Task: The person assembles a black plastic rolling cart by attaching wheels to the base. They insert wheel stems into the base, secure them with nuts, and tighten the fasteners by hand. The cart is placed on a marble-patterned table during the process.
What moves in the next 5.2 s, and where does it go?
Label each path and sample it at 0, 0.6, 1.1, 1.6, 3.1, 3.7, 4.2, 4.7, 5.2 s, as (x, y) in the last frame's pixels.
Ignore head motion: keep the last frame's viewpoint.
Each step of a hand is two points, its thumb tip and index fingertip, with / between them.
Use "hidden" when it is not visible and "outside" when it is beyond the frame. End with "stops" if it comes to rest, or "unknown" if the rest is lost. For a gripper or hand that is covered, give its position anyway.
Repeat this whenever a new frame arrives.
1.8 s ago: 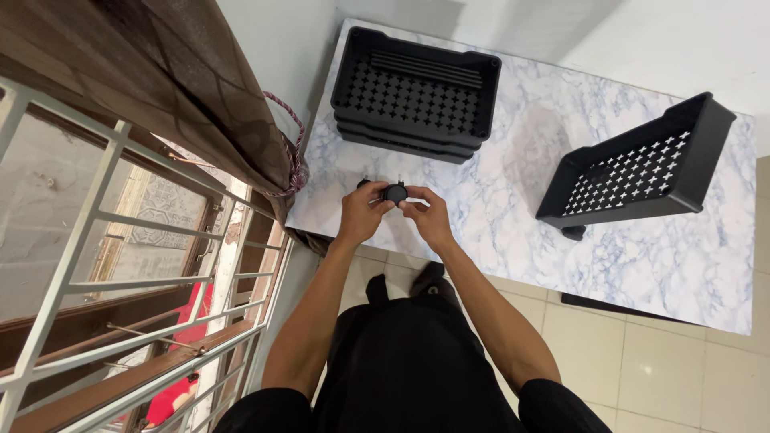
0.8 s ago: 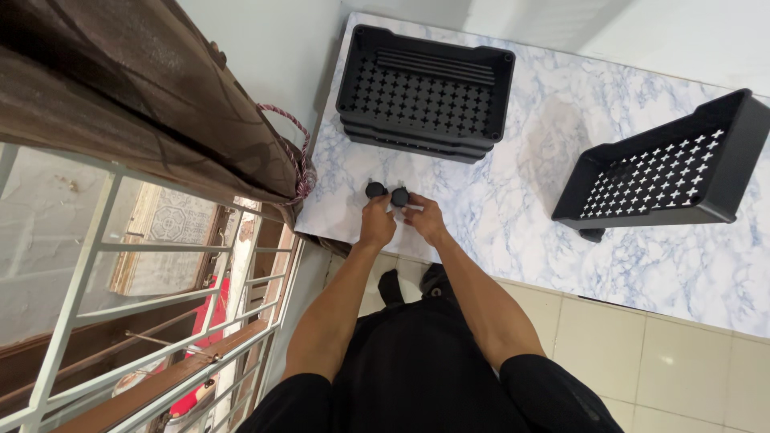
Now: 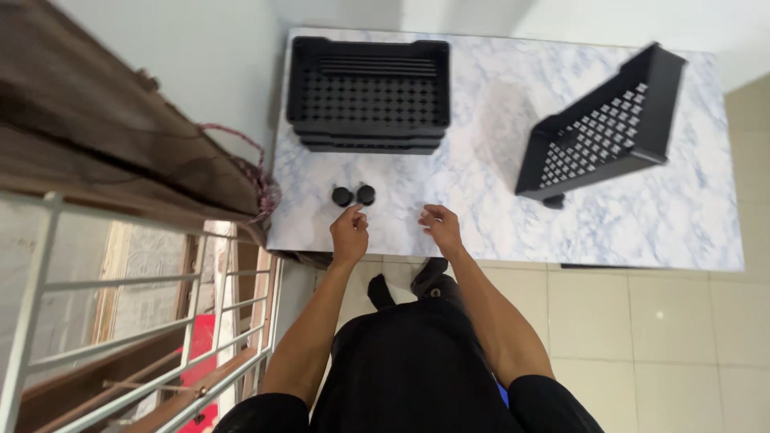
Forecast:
black plastic base tray with attached wheel: (598, 132) (598, 132) (598, 132) (603, 128) (609, 141) (604, 136) (608, 136) stops
left hand: (364, 217)/(362, 205) (457, 223)/(458, 214) (548, 206)/(539, 180) (568, 188)/(561, 187) (613, 174)/(597, 142) (601, 163)/(587, 143) (603, 161)/(592, 143) stops
right hand: (425, 214)/(424, 209) (521, 229)/(519, 226) (570, 223)/(570, 220) (583, 224)/(589, 213) (615, 195)/(604, 206) (608, 195)/(601, 209) (612, 195)/(599, 207) stops

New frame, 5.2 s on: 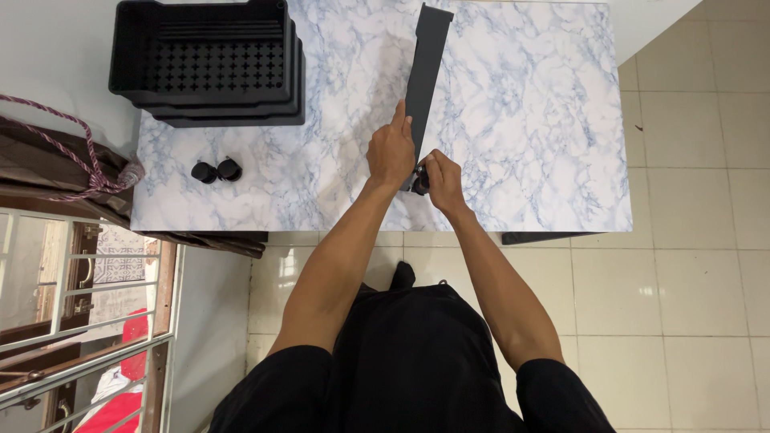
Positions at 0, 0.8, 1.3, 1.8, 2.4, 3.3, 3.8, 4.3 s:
black plastic base tray with attached wheel: (422, 94) (427, 98) (449, 122) (479, 167) (454, 197) (457, 218) stops
left hand: (408, 120)/(403, 102) (410, 122)/(406, 104) (422, 125)/(409, 145) (430, 136)/(422, 149) (407, 155)/(399, 133) (424, 155)/(422, 142) stops
right hand: (429, 155)/(421, 169) (432, 159)/(422, 169) (447, 152)/(442, 155) (445, 149)/(463, 160) (450, 159)/(458, 168) (439, 117)/(439, 129) (437, 120)/(441, 129) (432, 122)/(439, 134)

